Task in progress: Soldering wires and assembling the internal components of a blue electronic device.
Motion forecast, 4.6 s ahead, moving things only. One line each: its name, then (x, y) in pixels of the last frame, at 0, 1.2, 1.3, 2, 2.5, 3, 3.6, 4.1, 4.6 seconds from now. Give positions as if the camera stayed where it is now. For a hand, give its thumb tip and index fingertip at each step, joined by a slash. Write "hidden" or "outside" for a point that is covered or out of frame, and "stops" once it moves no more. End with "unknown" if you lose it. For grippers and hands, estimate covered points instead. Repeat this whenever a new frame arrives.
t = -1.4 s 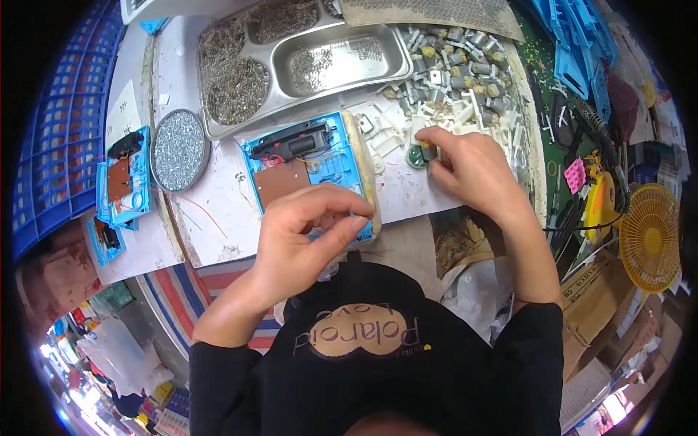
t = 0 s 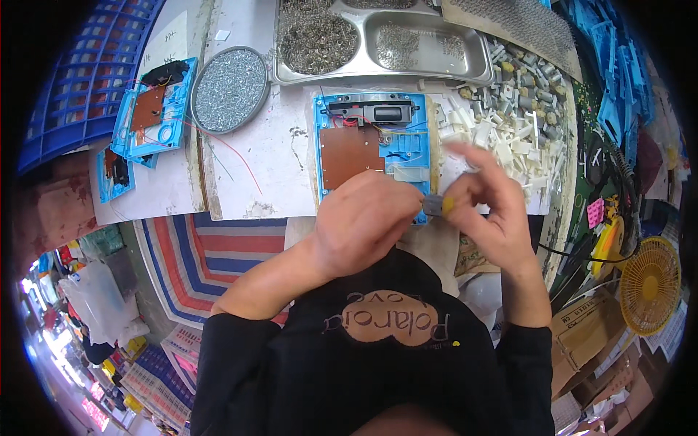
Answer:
small gray motor with yellow end: (437, 205) (472, 193) (481, 189) (414, 144) stops
black-handled soldering iron: (626, 185) (626, 185) (626, 185) (626, 185) (626, 185) (626, 185) (626, 185) (630, 209) (570, 180)
left hand: (407, 211)/(417, 202) (398, 151)/(404, 130) (398, 144)/(406, 125) (366, 176)/(372, 162) (364, 176)/(371, 162) (397, 155)/(409, 141) (361, 183)/(375, 169) (389, 148)/(393, 140) (391, 145)/(393, 136)
right hand: (443, 204)/(443, 152) (466, 203)/(477, 186) (475, 197)/(487, 180) (426, 153)/(426, 135) (430, 153)/(424, 133) (586, 198)/(587, 184) (622, 213)/(617, 204) (631, 228)/(632, 215) (546, 204)/(565, 160)

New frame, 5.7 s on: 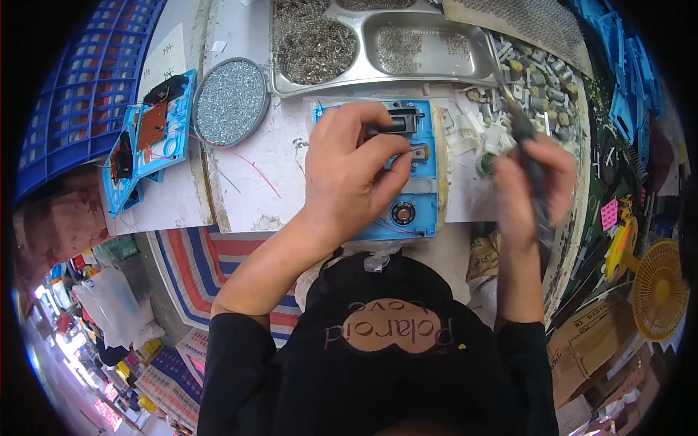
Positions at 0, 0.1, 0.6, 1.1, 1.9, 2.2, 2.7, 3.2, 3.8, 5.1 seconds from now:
black-handled soldering iron: (530, 166) (551, 193) (506, 201) (499, 200) (485, 214) (489, 213) stops
right hand: (486, 163)/(523, 145) (535, 183)/(558, 173) (488, 208)/(499, 186) (480, 205)/(493, 185) (464, 215)/(476, 202) (470, 215)/(483, 202) (473, 217)/(487, 202) (468, 216)/(483, 199) (476, 216)/(491, 199) (471, 214)/(484, 196)

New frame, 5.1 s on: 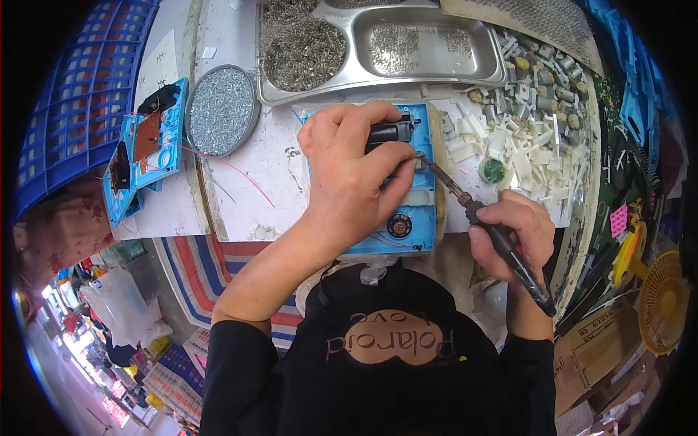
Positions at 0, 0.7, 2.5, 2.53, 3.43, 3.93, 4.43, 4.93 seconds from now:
black-handled soldering iron: (492, 231) (512, 231) (494, 240) (495, 240) (513, 233) (514, 237) (530, 230) (527, 222)
left hand: (401, 167)/(405, 157) (400, 167)/(404, 157) (398, 179)/(408, 170) (397, 179)/(408, 170) (398, 178)/(408, 170) (398, 182)/(407, 168) (323, 165)/(319, 124) (335, 153)/(332, 144)
right hand: (471, 227)/(484, 209) (491, 230)/(515, 212) (472, 237)/(487, 223) (472, 236)/(487, 223) (493, 231)/(510, 216) (493, 233)/(511, 216) (509, 225)/(530, 209) (508, 219)/(531, 199)

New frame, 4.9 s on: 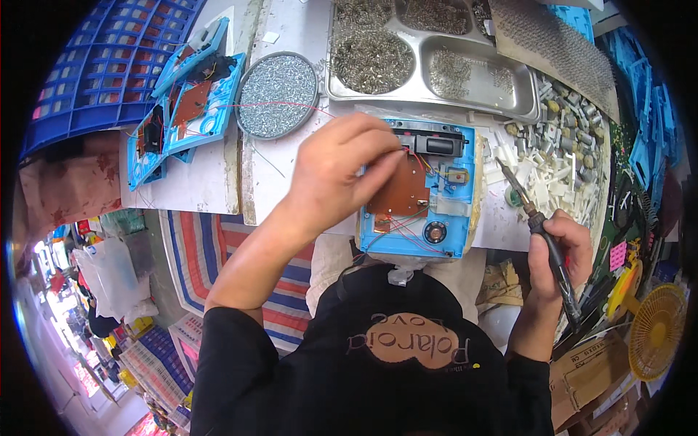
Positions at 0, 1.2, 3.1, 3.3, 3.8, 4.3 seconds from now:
black-handled soldering iron: (545, 240) (536, 211) (492, 234) (490, 231) (486, 232) (497, 236)
left hand: (390, 156)/(392, 147) (403, 155)/(408, 146) (419, 165)/(408, 163) stops
right hand: (530, 236)/(551, 221) (520, 221)/(542, 193) (472, 232)/(489, 219) (470, 229)/(488, 215) (467, 226)/(479, 218) (478, 233)/(491, 221)

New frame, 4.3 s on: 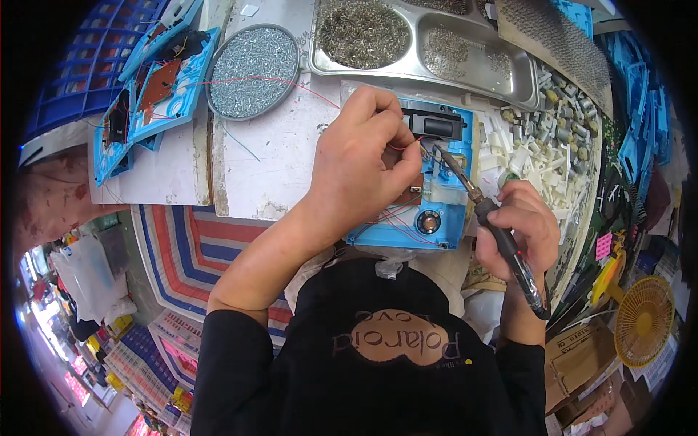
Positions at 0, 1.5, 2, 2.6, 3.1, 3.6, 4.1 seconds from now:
black-handled soldering iron: (497, 228) (492, 213) (505, 225) (525, 229) (501, 225) (491, 218) (490, 218)
right hand: (476, 224)/(493, 213) (471, 208)/(486, 191) (486, 223)/(506, 210) (509, 231)/(531, 216) (480, 219)/(499, 203) (469, 211)/(484, 195) (470, 210)/(485, 196)

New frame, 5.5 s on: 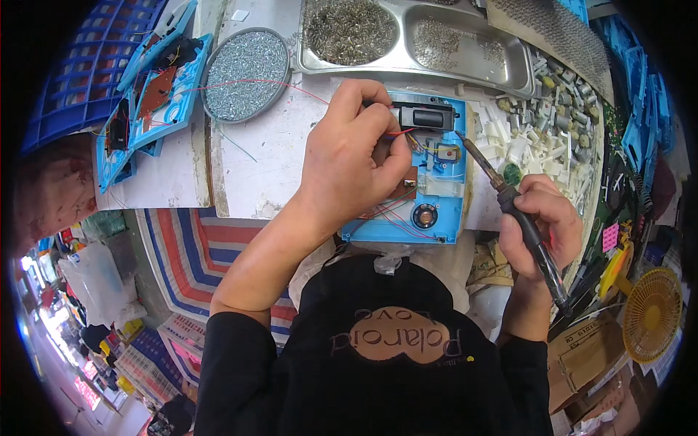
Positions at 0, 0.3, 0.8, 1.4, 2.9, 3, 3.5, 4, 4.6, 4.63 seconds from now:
black-handled soldering iron: (520, 219) (534, 221) (515, 185) (533, 255) (514, 248) (512, 247) (510, 245) (642, 300) (639, 217) (639, 217)
left hand: (396, 138)/(389, 133) (418, 183)/(416, 155) (426, 179)/(431, 171) (414, 200)/(420, 195) (413, 204)/(416, 199) (413, 204)/(416, 199) (415, 205)/(418, 199) (401, 208)/(407, 198) (379, 198)/(398, 182) (377, 194)/(395, 179)
right hand: (502, 215)/(521, 197) (515, 220)/(538, 202) (472, 201)/(512, 150) (524, 260)/(534, 237) (504, 253)/(509, 234) (501, 251)/(506, 233) (495, 249)/(501, 232) (649, 300)/(646, 299) (639, 237)/(633, 221) (621, 230)/(619, 214)

